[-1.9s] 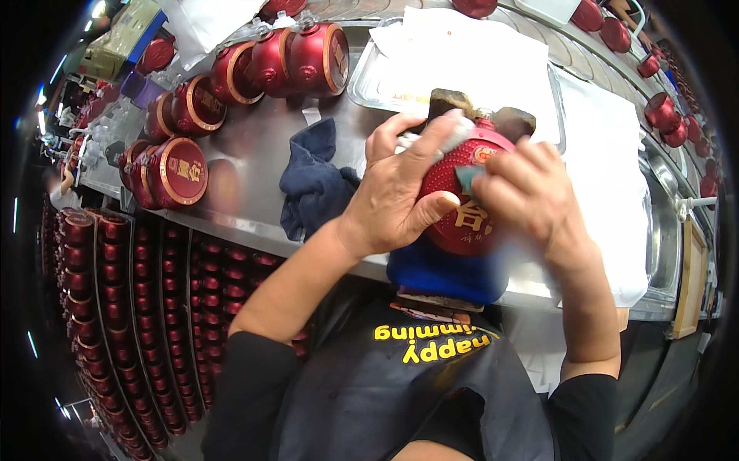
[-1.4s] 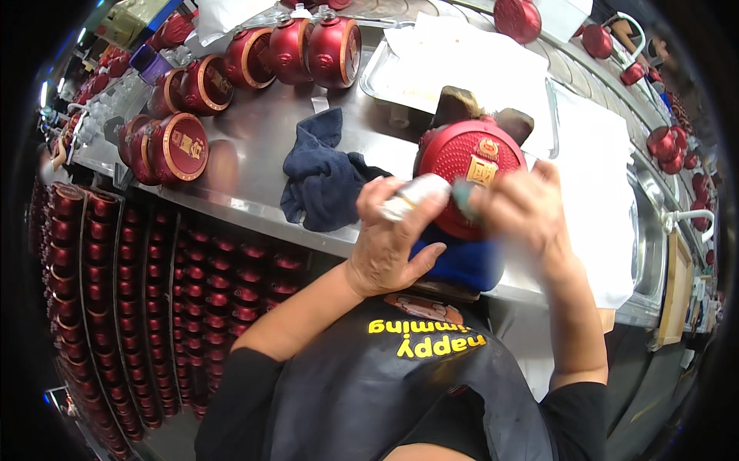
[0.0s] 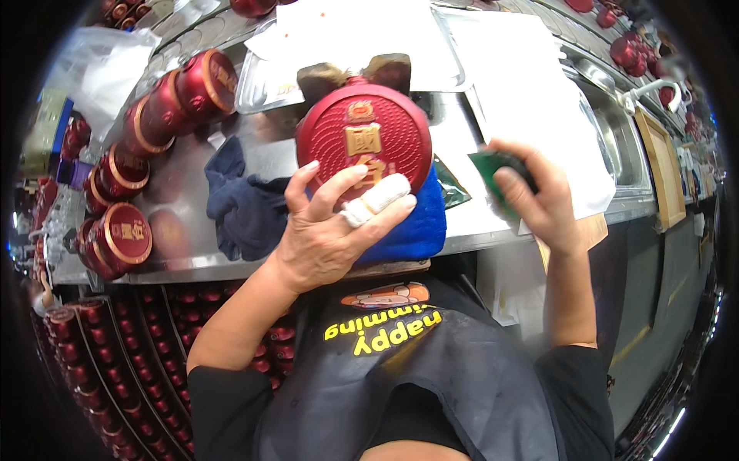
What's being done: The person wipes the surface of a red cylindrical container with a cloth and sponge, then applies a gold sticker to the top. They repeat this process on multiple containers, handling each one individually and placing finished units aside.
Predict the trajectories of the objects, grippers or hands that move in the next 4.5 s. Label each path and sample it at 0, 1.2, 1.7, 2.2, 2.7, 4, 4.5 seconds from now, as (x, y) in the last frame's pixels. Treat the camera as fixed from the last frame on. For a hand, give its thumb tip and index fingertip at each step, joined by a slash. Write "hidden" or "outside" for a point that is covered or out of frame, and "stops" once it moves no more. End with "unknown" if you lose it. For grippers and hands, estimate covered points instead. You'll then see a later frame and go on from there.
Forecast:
green scraper: (499, 175) hidden (568, 220) (564, 226) (561, 231) hidden hidden
small white cloth: (376, 199) (521, 207) hidden hidden hidden hidden hidden
blank white cover paper: (531, 104) (546, 156) (559, 145) (554, 146) (559, 141) (519, 32) hidden
sheet of gold ring stickers: hidden hidden hidden hidden (547, 205) (547, 205) (587, 151)
left hand: (366, 218)/(403, 204) (514, 229)/(522, 219) (516, 209)/(519, 197) (516, 212)/(516, 203) (524, 131)/(515, 129) (497, 17)/(487, 14) outside
right hand: (498, 176)/(489, 153) (576, 190)/(577, 180) (549, 228)/(554, 220) (548, 223)/(554, 216) (542, 237)/(543, 215) (553, 249)/(560, 234) (564, 249)/(569, 236)

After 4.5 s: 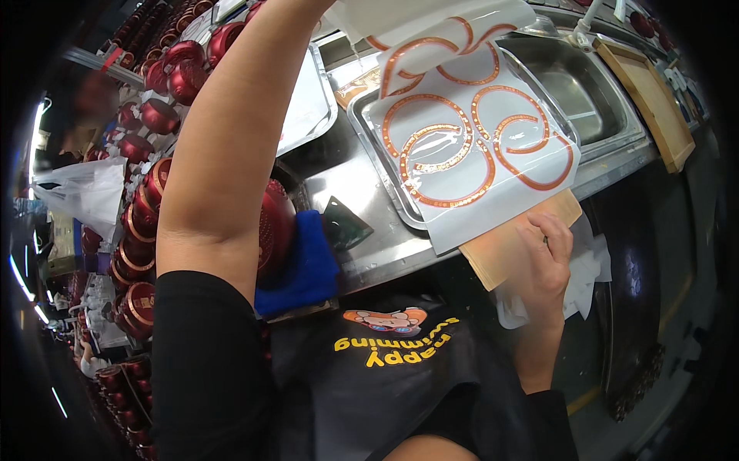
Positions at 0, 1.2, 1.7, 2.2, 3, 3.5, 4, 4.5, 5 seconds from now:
green scraper: hidden (574, 307) (567, 282) (583, 301) (590, 283) hidden hidden hidden hidden
small white cloth: hidden hidden hidden hidden hidden hidden hidden (269, 70) (197, 129)
blank white cover paper: hidden (596, 284) (538, 282) (538, 282) (538, 282) hidden hidden hidden hidden
sheet of gold ring stickers: (468, 133) (450, 147) (476, 160) (468, 183) (429, 135) (294, 163) stops
gold ring sticker: hidden hidden hidden hidden (415, 60) (390, 96) (385, 103) (332, 135) (274, 182)
left hand: outside (509, 217)/(513, 208) (454, 173)/(454, 165) (467, 175)/(454, 167) outside outside (235, 99)/(237, 100) (318, 125)/(307, 92) (237, 166)/(227, 166)
right hand: (520, 245)/(521, 228) (600, 300)/(583, 288) (588, 266)/(582, 257) (606, 290)/(604, 283) (612, 272)/(612, 259) (432, 120)/(442, 106) (402, 71)/(402, 69) (328, 104)/(308, 104) (276, 186)/(297, 145)

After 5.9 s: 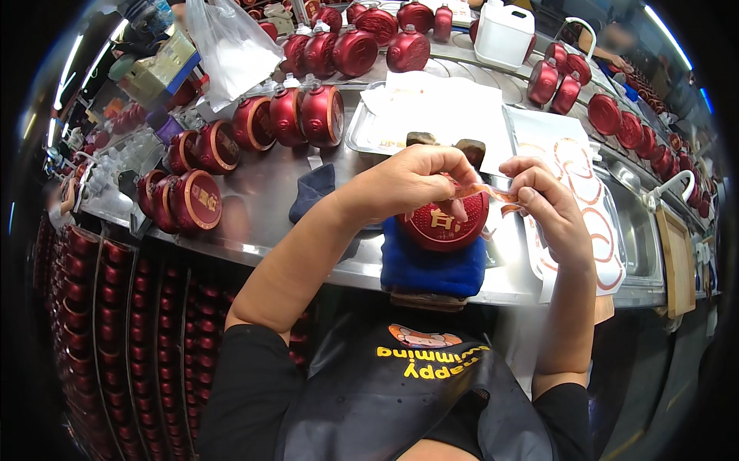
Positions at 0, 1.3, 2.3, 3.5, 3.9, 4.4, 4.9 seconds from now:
green scraper: hidden hidden hidden (632, 203) (614, 213) (594, 223) (576, 231)
small white cloth: hidden (462, 243) hidden hidden hidden (509, 288) (482, 276)
gold ring sticker: (491, 192) (502, 261) (566, 248) (563, 251) (564, 258) (528, 268) (528, 252)
left hand: (449, 195)/(471, 193) (483, 294)/(506, 244) (516, 256)/(519, 249) (555, 262)/(560, 258) (531, 296)/(535, 288) (512, 282)/(526, 261) (492, 258)/(508, 255)
right hand: (522, 194)/(513, 203) (526, 238)/(509, 248) (597, 244)/(602, 241) (605, 225)/(614, 227) (582, 230)/(586, 234) (579, 237)/(579, 238) (586, 201)/(564, 190)

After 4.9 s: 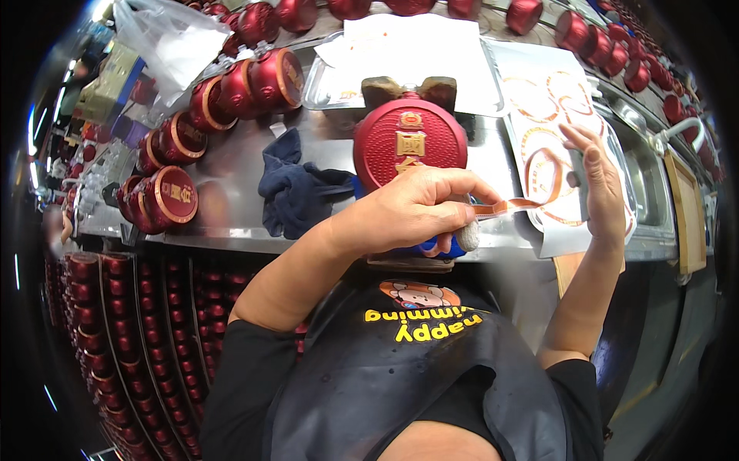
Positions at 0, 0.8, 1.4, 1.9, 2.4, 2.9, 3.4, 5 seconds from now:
green scraper: (578, 175) hidden hidden (471, 117) (467, 120) hidden hidden hidden
small white cloth: (466, 235) (338, 102) (348, 89) (349, 90) (350, 91) (350, 88) (350, 89) (338, 108)
gold ring sticker: (520, 204) (417, 121) (416, 114) (412, 113) (412, 114) (413, 114) (412, 113) (395, 118)
left hand: (476, 215)/(497, 208) (387, 128)/(381, 129) (391, 114)/(379, 115) (390, 115)/(379, 116) (389, 116)/(378, 117) (391, 115)/(380, 116) (392, 115)/(380, 116) (378, 119)/(361, 133)
right hand: (587, 141)/(561, 127) (446, 120)/(462, 128) (450, 116)/(453, 108) (441, 143)/(435, 111) (439, 145)/(433, 113) (439, 144)/(431, 108) (437, 143)/(430, 110) (423, 151)/(417, 110)

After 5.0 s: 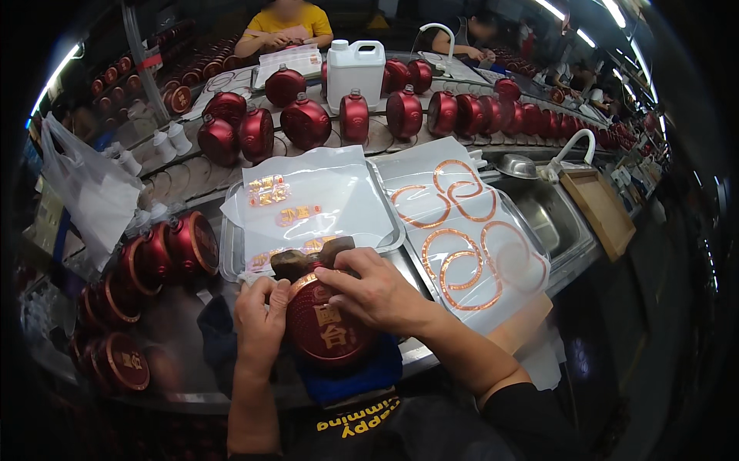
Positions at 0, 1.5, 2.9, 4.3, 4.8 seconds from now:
small white cloth: (254, 280) (251, 285) (264, 323) (263, 291) (265, 301)
gold ring sticker: (305, 280) (304, 283) (298, 303) (304, 288) (299, 297)
left hand: (290, 284)/(280, 298) (291, 293)/(288, 302) (308, 334)/(298, 343) (295, 292)/(291, 292) (298, 324)/(285, 296)
right hand: (337, 303)/(322, 271) (341, 295)/(314, 270) (336, 300)/(305, 280) (337, 300)/(309, 270) (335, 296)/(309, 269)

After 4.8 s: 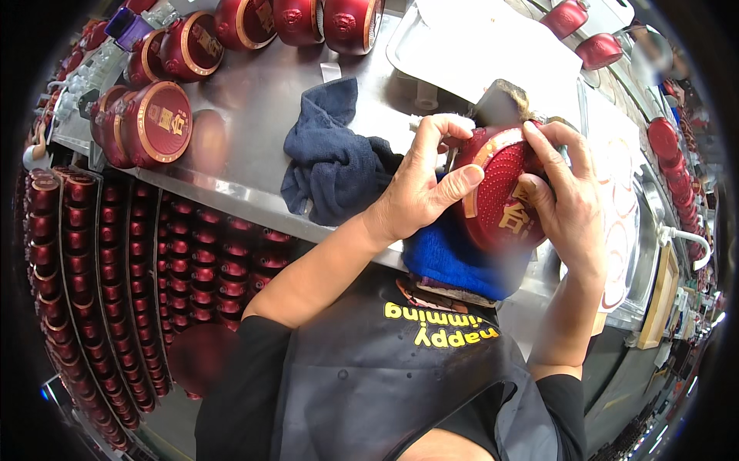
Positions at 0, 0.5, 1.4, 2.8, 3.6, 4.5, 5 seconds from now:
small white cloth: (445, 122) (448, 128) (488, 115) (538, 127) (552, 158) (557, 144) (552, 159)
gold ring sticker: (491, 148) (491, 149) (535, 144) (555, 190) (546, 228) (543, 224) (541, 222)
left hand: (481, 178)/(465, 132) (481, 201)/(462, 129) (516, 198)/(515, 131) (536, 208)/(550, 148) (541, 230)/(556, 175) (551, 216)/(560, 164) (539, 226)/(557, 192)
right hand: (525, 176)/(528, 130) (525, 177)/(529, 129) (546, 196)/(555, 160) (545, 228)/(542, 234) (529, 255)/(529, 258) (538, 240)/(556, 203) (533, 248)/(552, 214)

